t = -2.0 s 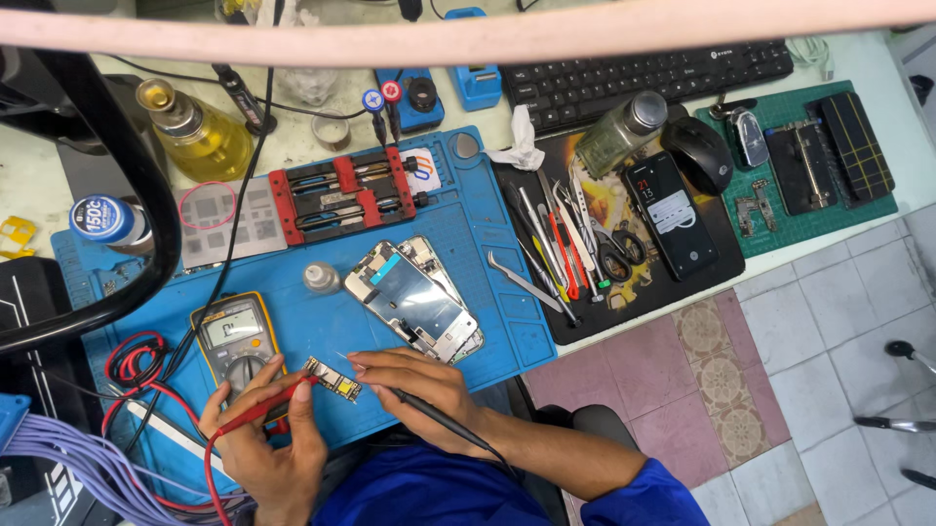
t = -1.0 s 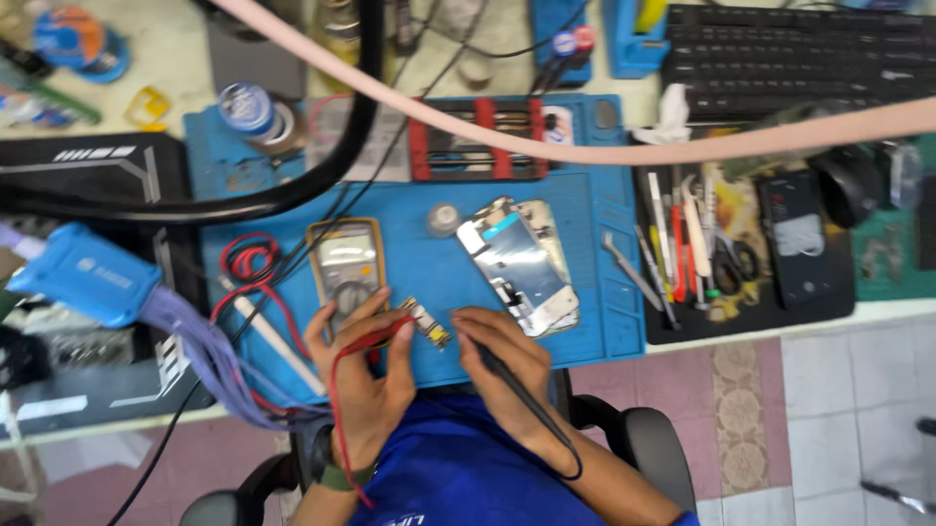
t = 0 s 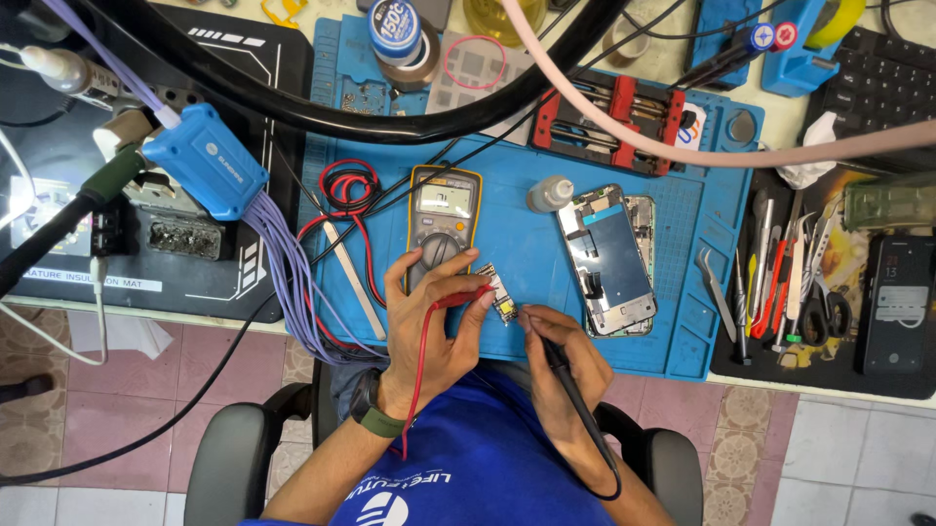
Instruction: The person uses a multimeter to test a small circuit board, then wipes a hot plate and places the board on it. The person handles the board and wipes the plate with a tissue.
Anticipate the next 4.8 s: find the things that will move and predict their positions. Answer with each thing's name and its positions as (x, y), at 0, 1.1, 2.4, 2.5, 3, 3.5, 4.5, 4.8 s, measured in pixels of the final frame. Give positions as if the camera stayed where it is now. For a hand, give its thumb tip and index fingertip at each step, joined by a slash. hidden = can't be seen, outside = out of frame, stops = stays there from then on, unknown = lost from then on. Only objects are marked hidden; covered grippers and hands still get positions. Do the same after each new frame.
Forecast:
red multimeter probe: (461, 298) (463, 297) (465, 302) (464, 302) (465, 301) (480, 317) stops
black multimeter probe: (566, 380) (536, 402) (542, 405) (541, 405) (539, 397) (530, 391) (550, 393) (550, 394)
left hand: (489, 293)/(474, 283) (491, 294)/(475, 281) (492, 296)/(477, 287) (491, 296)/(476, 286) (492, 295)/(477, 285) (498, 303)/(488, 296) stops
right hand: (530, 328)/(534, 321) (511, 329)/(521, 342) (515, 331)/(527, 340) (515, 333)/(526, 340) (515, 332)/(524, 336) (514, 337)/(516, 330) (523, 330)/(533, 336) (523, 332)/(533, 339)

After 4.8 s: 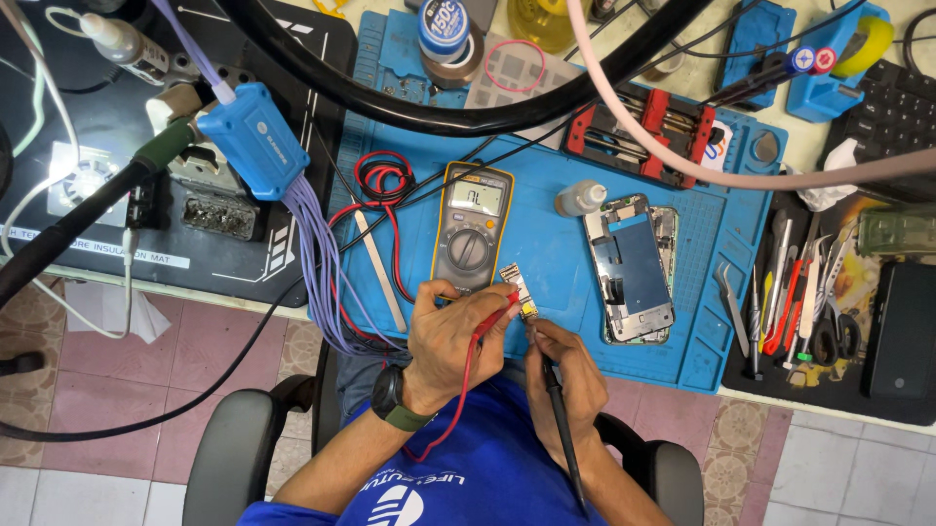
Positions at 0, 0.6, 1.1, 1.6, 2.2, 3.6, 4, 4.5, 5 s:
red multimeter probe: (494, 317) (492, 316) (491, 312) (490, 304) (493, 295) (492, 307) stops
black multimeter probe: (557, 397) (553, 397) (547, 387) (561, 357) (562, 354) (600, 358) (598, 357) (596, 359) (586, 362)
right hand: (532, 335)/(543, 341) (529, 334)/(542, 341) (530, 337)/(534, 328) (523, 313)/(538, 309) (519, 306)/(528, 303) (538, 312)/(543, 311) stops

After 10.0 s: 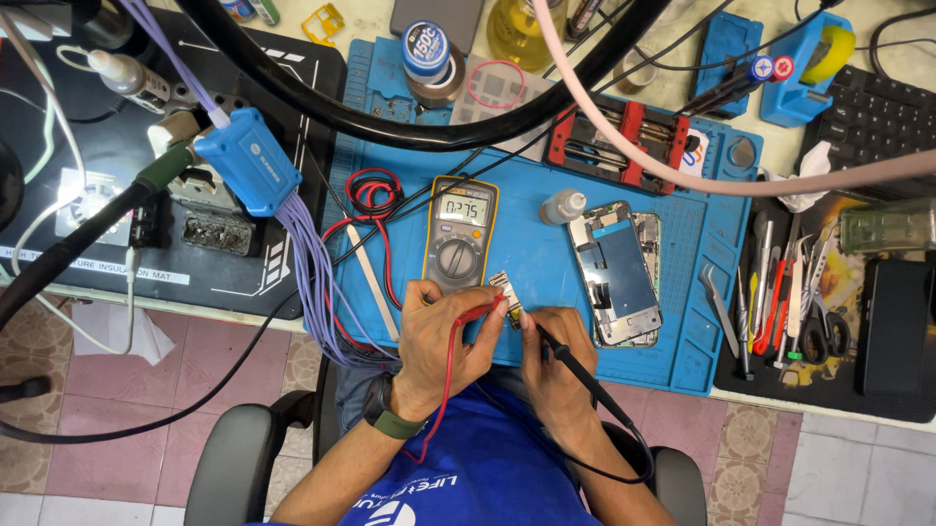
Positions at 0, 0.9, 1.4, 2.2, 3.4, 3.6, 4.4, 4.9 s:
black multimeter probe: (575, 370) (556, 402) (547, 404) stops
right hand: (520, 315)/(527, 317) (525, 340)/(531, 332) (518, 336)/(525, 330) stops

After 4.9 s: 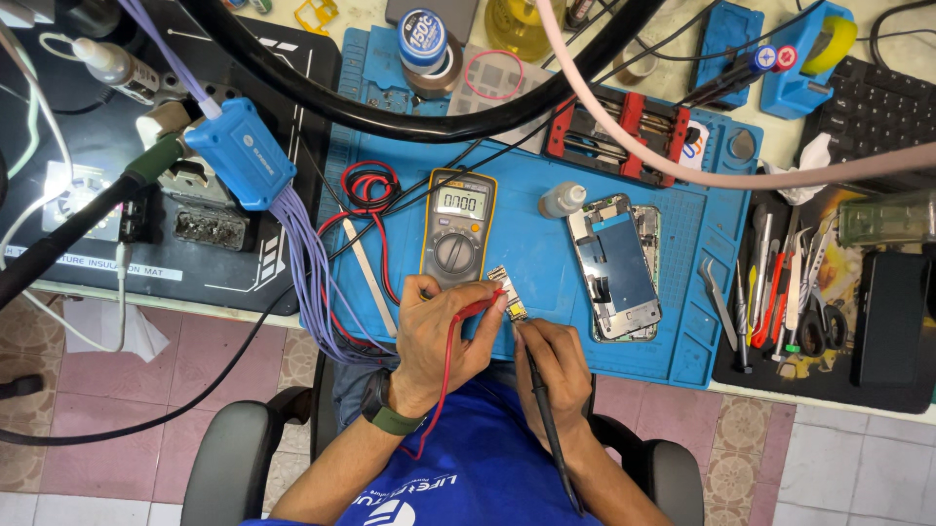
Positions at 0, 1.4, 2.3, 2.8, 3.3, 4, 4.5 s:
small circuit board: (507, 292) (507, 291) (500, 281) (518, 272) (558, 252) (541, 314) (617, 328)
red multimeter probe: (475, 307) (477, 306) (433, 394) hidden hidden hidden hidden
yellow and grey multimeter: (456, 232) (456, 232) (456, 232) (456, 232) (446, 224) (401, 223) (401, 223)
left hand: (506, 299)/(492, 291) (506, 298)/(492, 290) (423, 402)/(447, 366) (405, 400)/(452, 369) (470, 252)/(444, 195) (514, 327)/(514, 266) (566, 344)/(568, 254)
right hand: (516, 330)/(520, 321) (515, 328)/(520, 320) (526, 368)/(528, 349) (523, 294)/(534, 276) (575, 277)/(581, 257) (571, 355)/(598, 318) (691, 396)/(713, 330)

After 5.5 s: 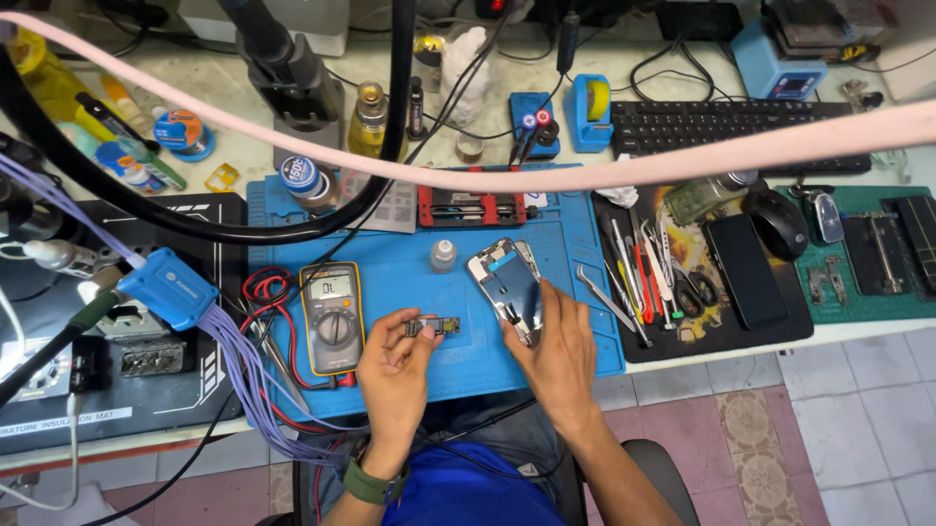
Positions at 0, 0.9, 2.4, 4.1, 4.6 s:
small circuit board: (431, 326) (444, 324) (451, 325) (453, 325) (458, 318)
disassembled smartphone: (512, 289) (581, 274) stops
left hand: (429, 334)/(416, 312) (450, 332)/(435, 318) (443, 340)/(436, 321) (447, 340)/(437, 322) (454, 333)/(444, 315)
right hand: (503, 327)/(543, 280) (568, 311)/(601, 287) (568, 289)/(598, 267) outside unknown

